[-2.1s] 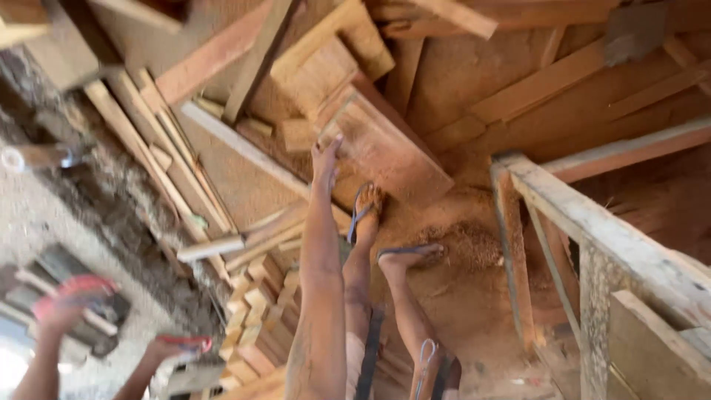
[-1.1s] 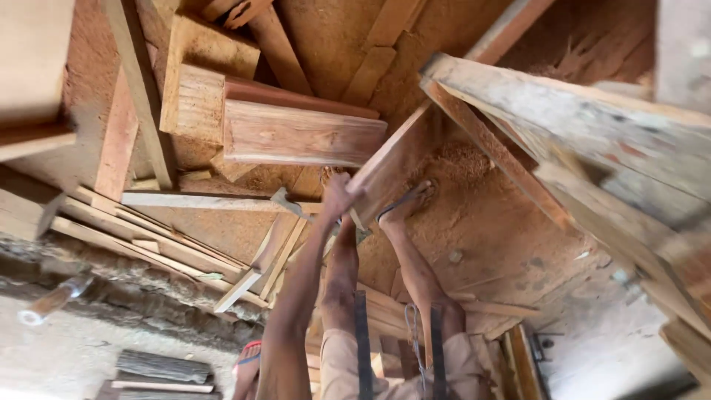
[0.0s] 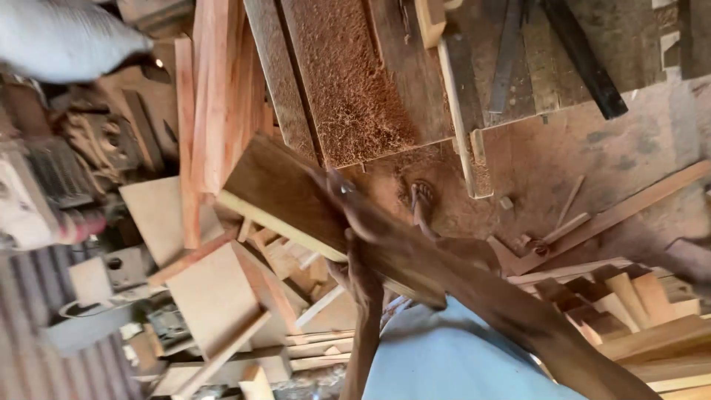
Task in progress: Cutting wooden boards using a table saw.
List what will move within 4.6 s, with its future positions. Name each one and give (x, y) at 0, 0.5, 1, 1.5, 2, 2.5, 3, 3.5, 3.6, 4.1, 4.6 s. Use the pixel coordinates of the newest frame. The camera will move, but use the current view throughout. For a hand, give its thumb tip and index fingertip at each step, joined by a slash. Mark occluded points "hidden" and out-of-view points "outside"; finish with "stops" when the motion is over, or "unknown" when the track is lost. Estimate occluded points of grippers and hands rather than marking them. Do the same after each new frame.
short wooden board: (328, 222) (339, 183) (444, 204) (441, 229) (418, 141) (410, 120) (418, 106) (424, 95) (422, 93) (420, 87) (419, 79)
left hand: (344, 233)/(332, 223) (356, 189)/(333, 177) (386, 102)/(382, 98) (394, 85)/(392, 75) (404, 113)/(400, 99) (397, 91)/(390, 76) (401, 82)/(393, 71) (409, 67)/(400, 55) (409, 65)/(399, 53) (409, 58)/(400, 47) (411, 54)/(401, 44)
right hand: (352, 208)/(340, 180) (411, 280)/(421, 219) (461, 306)/(476, 288) (460, 320)/(476, 299) (431, 239)/(441, 223) (423, 221)/(438, 199) (428, 201)/(445, 181) (433, 185)/(448, 170) (433, 184)/(448, 169) (432, 177)/(449, 163) (430, 167)/(448, 151)

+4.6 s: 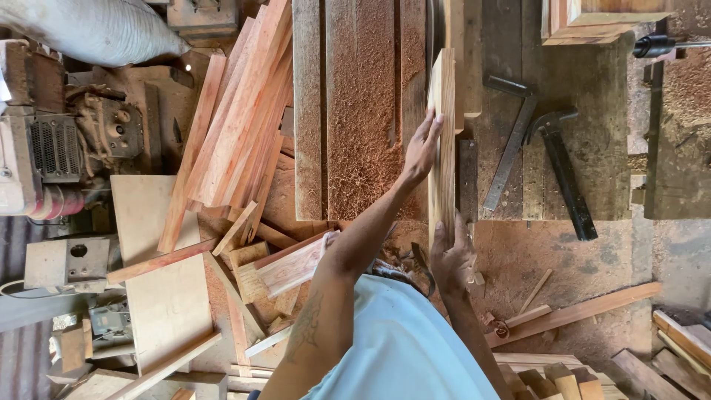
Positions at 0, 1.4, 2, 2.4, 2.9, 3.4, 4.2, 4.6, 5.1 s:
short wooden board: (443, 144) (444, 120) (444, 110) (444, 108) (444, 98) (443, 94) (442, 85) (442, 83) (440, 78)
left hand: (441, 122)/(430, 109) (439, 128)/(434, 129) (442, 156)/(432, 151) (443, 157)/(434, 152) (441, 150)/(433, 145) (440, 145)/(433, 140) (437, 136)/(432, 130) (437, 132)/(432, 129) (360, 146)/(357, 143)
right hand: (440, 225)/(457, 212) (436, 204)/(458, 191) (437, 191)/(457, 178) (438, 185)/(459, 173) (439, 178)/(456, 169) (440, 172)/(456, 163) (438, 165)/(454, 153) (437, 161)/(451, 150) (436, 155)/(449, 148)

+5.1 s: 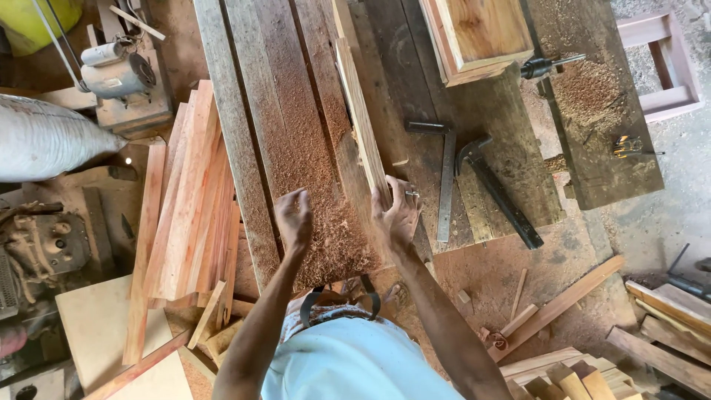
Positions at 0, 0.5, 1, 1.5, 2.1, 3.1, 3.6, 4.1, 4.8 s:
short wooden board: (361, 120) (358, 117) (356, 110) (353, 105) (352, 95) (372, 81) (356, 80) (353, 84) (349, 88)
left hand: (306, 194)/(303, 192) (264, 217)/(241, 228) stops
right hand: (377, 188)/(386, 179) (374, 184)/(385, 175) (372, 177)/(382, 169) (371, 171)/(379, 161) (371, 163)/(380, 154) (367, 155)/(383, 143) (364, 155)/(375, 143) (367, 152)/(377, 145) (371, 140)/(378, 134)

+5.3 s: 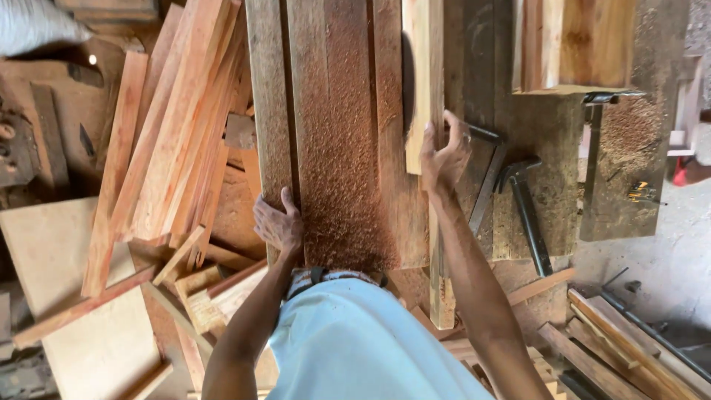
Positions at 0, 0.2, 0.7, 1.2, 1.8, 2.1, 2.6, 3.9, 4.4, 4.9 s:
short wooden board: (422, 72) (423, 82) (424, 83) (422, 72) (424, 61) (423, 48) (426, 30) outside (272, 40) outside
right hand: (432, 123)/(444, 116) (432, 118)/(441, 111) (434, 107)/(446, 95) (433, 96)/(443, 87) (435, 84)/(448, 71) (434, 75)/(447, 65) (435, 59)/(449, 48) outside (414, 110)/(408, 89) outside

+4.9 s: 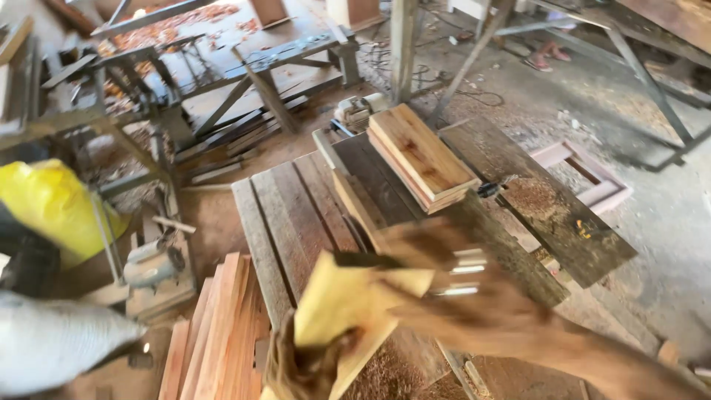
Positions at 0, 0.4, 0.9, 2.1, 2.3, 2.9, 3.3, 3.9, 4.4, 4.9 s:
short wooden board: (339, 322) (347, 354) (416, 364) (416, 335) (417, 332) (417, 328) (421, 323) (415, 322) (412, 316) (410, 310)
right hand: (401, 317)/(384, 276) outside/(441, 367) outside outside/(464, 391) outside/(463, 390) outside/(464, 384) (463, 399)/(463, 378) (452, 388)/(457, 369) (446, 377)/(451, 357) (441, 375)/(446, 346)

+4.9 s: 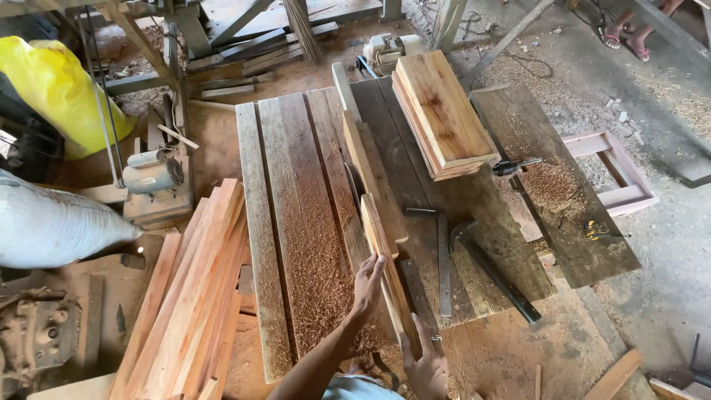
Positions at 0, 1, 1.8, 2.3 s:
short wooden board: (389, 272) (384, 261) (387, 255) (387, 251)
left hand: (381, 259)/(374, 253) (382, 260)/(377, 257) (388, 263)/(384, 260) (392, 270)/(392, 270)
right hand: (405, 338)/(417, 313) (399, 320)/(411, 300) (403, 314)/(417, 299) (406, 313)/(415, 296)

